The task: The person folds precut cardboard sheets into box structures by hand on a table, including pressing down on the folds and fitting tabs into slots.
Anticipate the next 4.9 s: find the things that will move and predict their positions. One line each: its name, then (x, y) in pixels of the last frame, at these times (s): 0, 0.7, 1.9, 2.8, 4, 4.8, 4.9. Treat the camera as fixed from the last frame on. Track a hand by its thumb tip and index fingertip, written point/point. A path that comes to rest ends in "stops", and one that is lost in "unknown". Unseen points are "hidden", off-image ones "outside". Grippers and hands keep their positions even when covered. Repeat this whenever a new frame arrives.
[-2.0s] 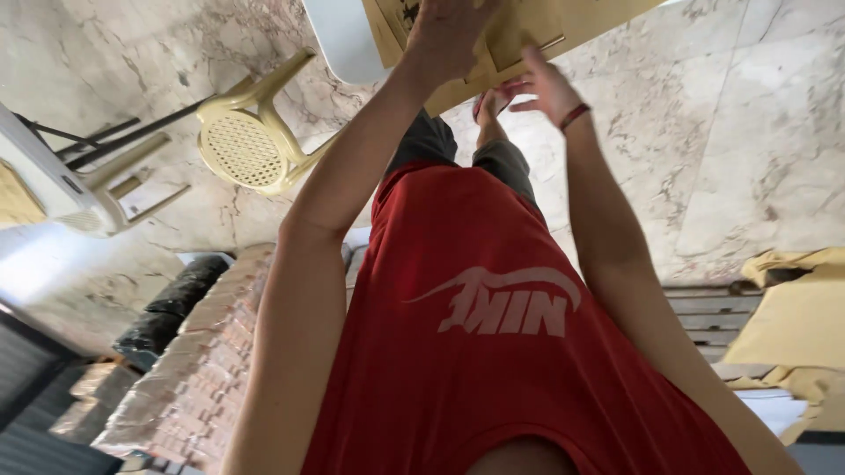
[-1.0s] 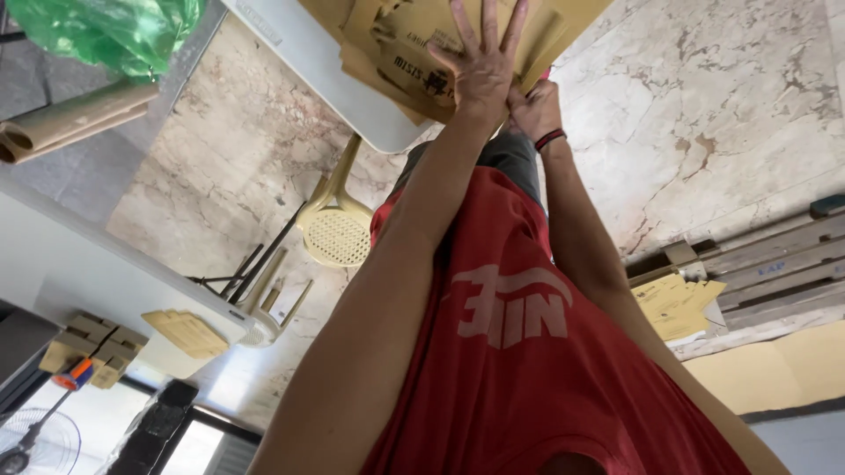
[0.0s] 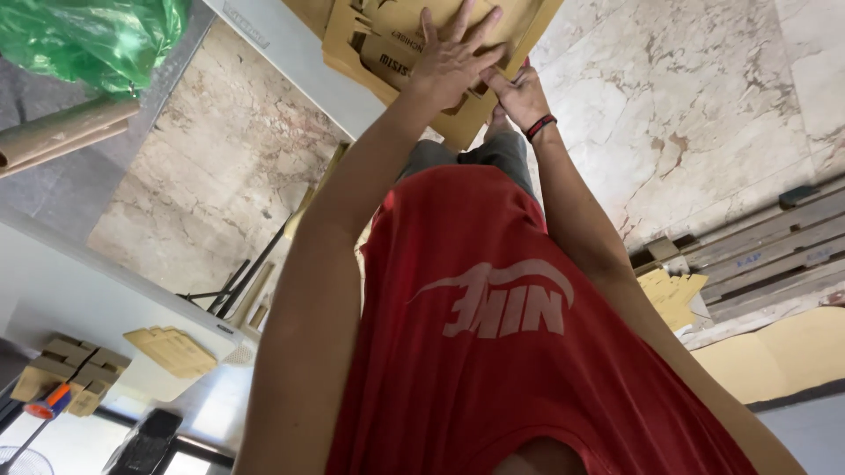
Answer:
die-cut cardboard sheet frame: (462, 26) (471, 24) outside outside outside outside outside
printed cardboard box blank: (420, 37) (402, 41) (426, 24) (441, 22) stops
left hand: (447, 71)/(510, 41) (389, 14)/outside (487, 117)/(456, 33) (455, 89)/(436, 73) (406, 85)/(391, 73) (405, 42)/(431, 44) (400, 41)/(414, 35)
right hand: (482, 70)/(499, 101) (480, 62)/(480, 96) (482, 55)/(485, 98) outside outside outside outside

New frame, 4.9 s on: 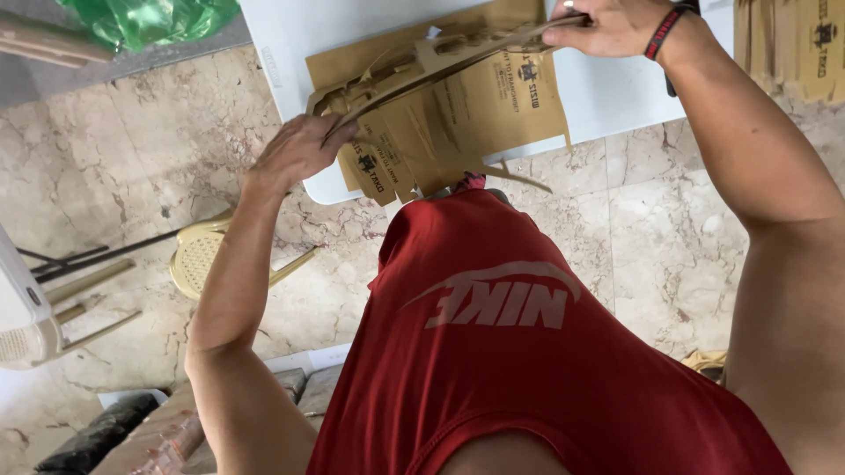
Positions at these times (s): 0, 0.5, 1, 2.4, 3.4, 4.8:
die-cut cardboard sheet frame: (436, 69) (449, 70) (351, 8) (445, 100) (447, 101) (446, 110)
left hand: (357, 126)/(368, 130) (331, 144)/(362, 134) (299, 29)/(317, 14) (369, 180)/(376, 155) (364, 176)/(383, 161) (364, 183)/(385, 153)
right hand: (546, 39)/(558, 35) (575, 12)/(586, 3) (640, 2)/outside (542, 160)/(547, 148) (567, 79)/(567, 83) (525, 136)/(542, 122)

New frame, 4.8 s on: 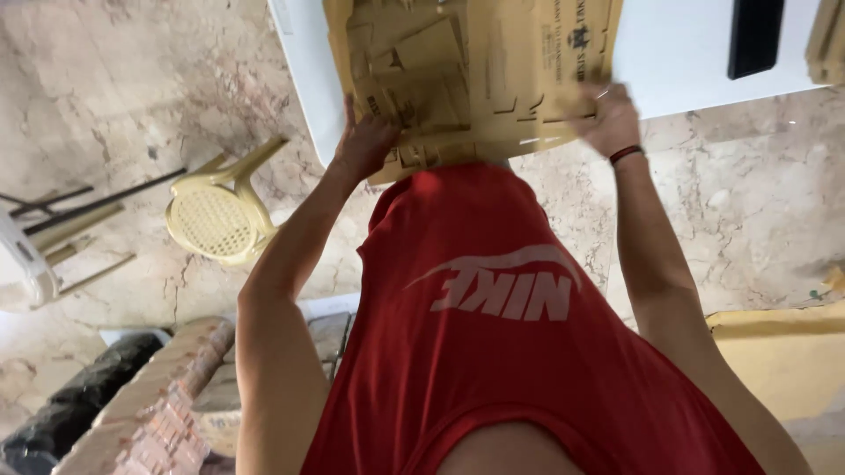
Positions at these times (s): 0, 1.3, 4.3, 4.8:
die-cut cardboard sheet frame: (475, 73) (466, 67) outside outside
left hand: (378, 147)/(403, 117) (351, 65)/(337, 55) outside outside
right hand: (560, 111)/(579, 94) (612, 34)/(623, 34) unknown

